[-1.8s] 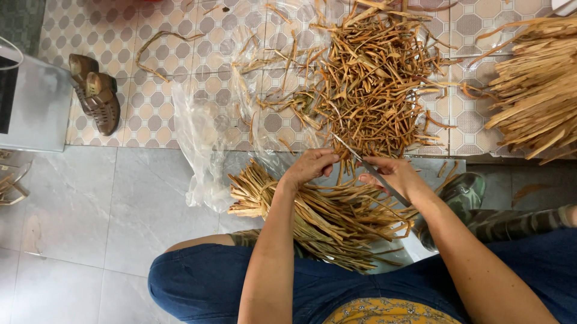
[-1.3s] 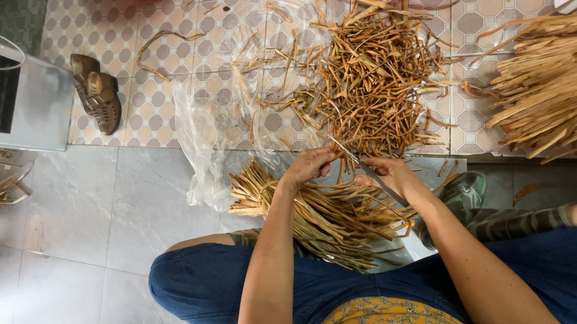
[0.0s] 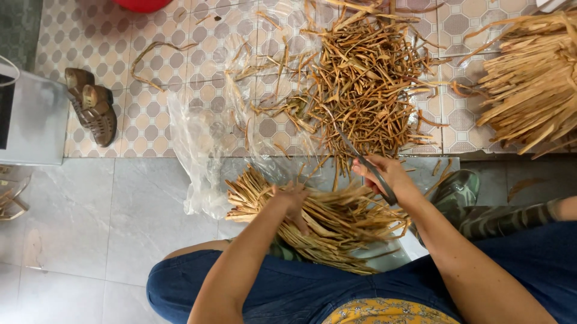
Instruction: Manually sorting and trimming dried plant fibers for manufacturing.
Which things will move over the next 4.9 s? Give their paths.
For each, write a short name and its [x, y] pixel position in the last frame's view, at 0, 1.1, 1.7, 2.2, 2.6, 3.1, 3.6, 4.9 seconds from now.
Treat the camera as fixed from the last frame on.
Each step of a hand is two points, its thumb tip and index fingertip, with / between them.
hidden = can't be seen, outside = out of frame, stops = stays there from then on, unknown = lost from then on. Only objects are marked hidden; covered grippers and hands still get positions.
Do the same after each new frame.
metal scissors with dark handles: [362, 160] [515, 121] [374, 164] [346, 152] [354, 162] [351, 166] [345, 152] [323, 162]
tied bundle of dried fibers: [311, 216] [321, 124] [318, 127] [299, 131] [306, 137] [310, 134] [317, 120] [277, 99]
left hand: [306, 237]/[309, 189] [325, 176]/[327, 163] [292, 176]/[283, 141] [271, 181]/[267, 147] [276, 166]/[276, 150] [314, 125]/[315, 118] [342, 111]/[340, 113] [253, 150]/[257, 103]
right hand: [355, 166]/[356, 165] [513, 135]/[484, 117] [366, 166]/[364, 164] [337, 164]/[354, 146] [343, 166]/[355, 159] [342, 166]/[350, 162] [337, 164]/[350, 148] [310, 160]/[303, 162]

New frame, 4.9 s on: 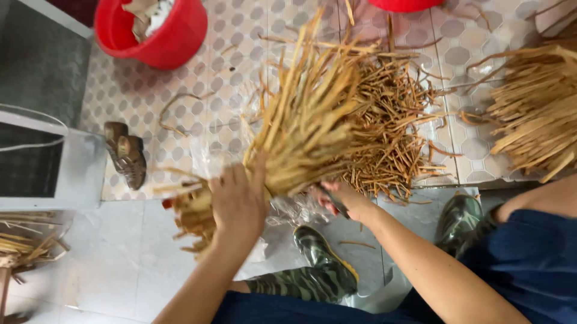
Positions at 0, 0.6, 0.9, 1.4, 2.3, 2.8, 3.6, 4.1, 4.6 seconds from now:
metal scissors with dark handles: [332, 198] hidden hidden hidden [371, 213] [378, 176] [372, 180] [375, 183] [373, 185]
tied bundle of dried fibers: [275, 148] [310, 164] [330, 173] [358, 174] [295, 149] [296, 150] [302, 156] [302, 164] [306, 162]
left hand: [258, 194]/[258, 151] [277, 234]/[261, 194] [304, 221]/[275, 164] [355, 229]/[325, 155] [295, 181]/[284, 169] [306, 179]/[283, 161] [308, 183]/[281, 158] [305, 181]/[273, 156] [306, 185]/[278, 155]
right hand: [318, 196]/[312, 197] [343, 168]/[338, 166] [349, 180]/[346, 178] [368, 184]/[368, 178] [382, 224]/[372, 206] [374, 204]/[374, 163] [375, 209]/[373, 166] [381, 206]/[373, 168] [379, 210]/[372, 170]

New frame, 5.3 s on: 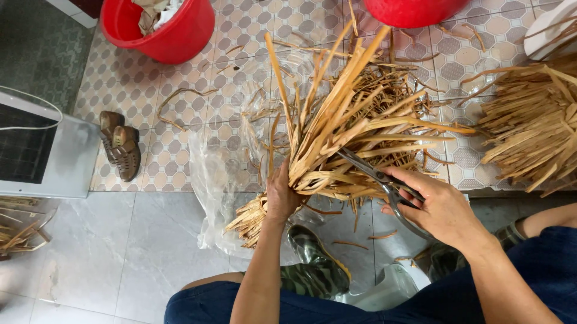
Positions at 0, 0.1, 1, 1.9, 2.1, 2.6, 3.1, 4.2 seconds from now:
metal scissors with dark handles: [386, 184] [386, 185] [389, 189] [389, 183] [396, 180] [406, 187] [405, 186] [448, 153]
tied bundle of dried fibers: [314, 162] [312, 162] [319, 164] [300, 165] [302, 166] [301, 170] [301, 166] [279, 159]
left hand: [312, 187]/[289, 154] [312, 187]/[289, 155] [315, 190]/[294, 157] [295, 178]/[272, 158] [292, 180]/[273, 155] [286, 176]/[275, 154] [284, 177]/[274, 154] [286, 146]/[275, 135]
right hand: [385, 210]/[385, 168] [384, 212]/[388, 171] [385, 212]/[386, 170] [382, 208]/[386, 171] [390, 203]/[394, 166] [392, 201]/[393, 167] [400, 202]/[399, 166] [439, 158]/[438, 138]

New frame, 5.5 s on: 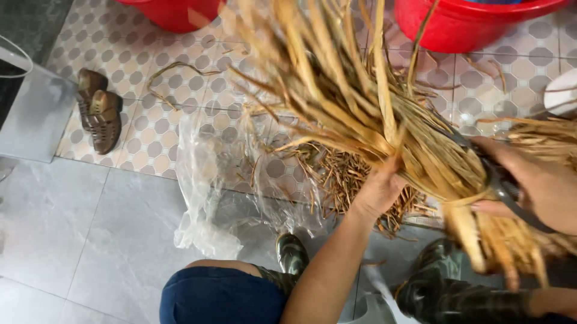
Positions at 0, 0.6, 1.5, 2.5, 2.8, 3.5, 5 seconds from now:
metal scissors with dark handles: [494, 176] [455, 249] [430, 231] [535, 97] [411, 168] [425, 111] [415, 203]
tied bundle of dried fibers: [401, 144] [388, 218] [368, 216] [402, 196] [402, 196] [402, 196] [388, 211]
handful of loose fiber strands: hidden [374, 49] [371, 73] [353, 110] [343, 118] [397, 98] [314, 135]
left hand: [390, 157]/[412, 141] [363, 115]/[361, 110] [372, 111]/[363, 91] [337, 127]/[342, 127] [338, 131]/[342, 127] [404, 137]/[398, 129] [312, 132]/[313, 129]
right hand: [470, 207]/[471, 142] [465, 263]/[447, 229] [447, 248]/[426, 219] [478, 103]/[507, 86] [400, 180]/[393, 155] [437, 130]/[430, 103] [411, 218]/[421, 203]

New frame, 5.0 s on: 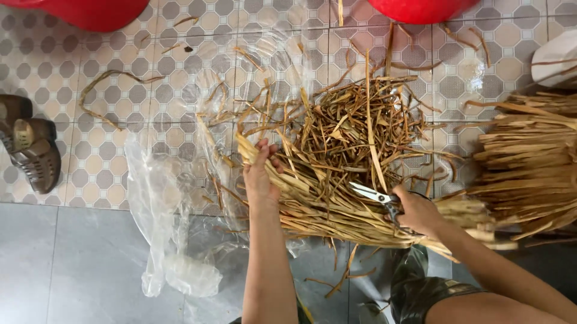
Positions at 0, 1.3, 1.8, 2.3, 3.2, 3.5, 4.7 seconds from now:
metal scissors with dark handles: [388, 202] [468, 216] [483, 190] [446, 178] [414, 86] [367, 20] [366, 167]
tied bundle of dried fibers: [361, 216] [428, 187] [465, 177] [450, 156] stops
handful of loose fiber strands: [261, 164] [287, 85] [276, 72] [285, 141] [283, 142] [286, 139] [270, 162]
left hand: [264, 147]/[265, 143] [301, 91]/[294, 103] [289, 74]/[288, 86] [300, 139]/[295, 131] [296, 140]/[295, 139] [298, 139]/[297, 135] [286, 154]/[286, 151]
right hand: [384, 218]/[394, 200] [461, 220]/[458, 204] [467, 194]/[474, 185] [440, 187]/[442, 177] [397, 104]/[413, 93] [352, 33]/[379, 17] [363, 173]/[350, 174]

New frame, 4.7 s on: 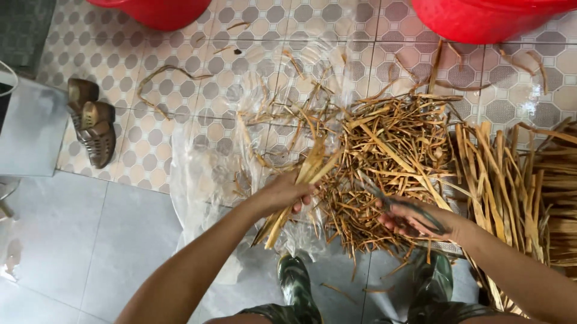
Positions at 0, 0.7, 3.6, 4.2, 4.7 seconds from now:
metal scissors with dark handles: [397, 205] [403, 174] hidden [400, 197] [400, 197]
handful of loose fiber strands: [298, 191] [283, 239] hidden hidden hidden
clear plastic sheet: [230, 171] [230, 171] hidden [205, 83] [191, 132]
left hand: [313, 186]/[314, 181] [290, 255]/[287, 258] unknown
right hand: [392, 213]/[378, 209] [395, 178]/[391, 181] [410, 184]/[405, 171] [386, 24]/[376, 29] [361, 23]/[357, 32]

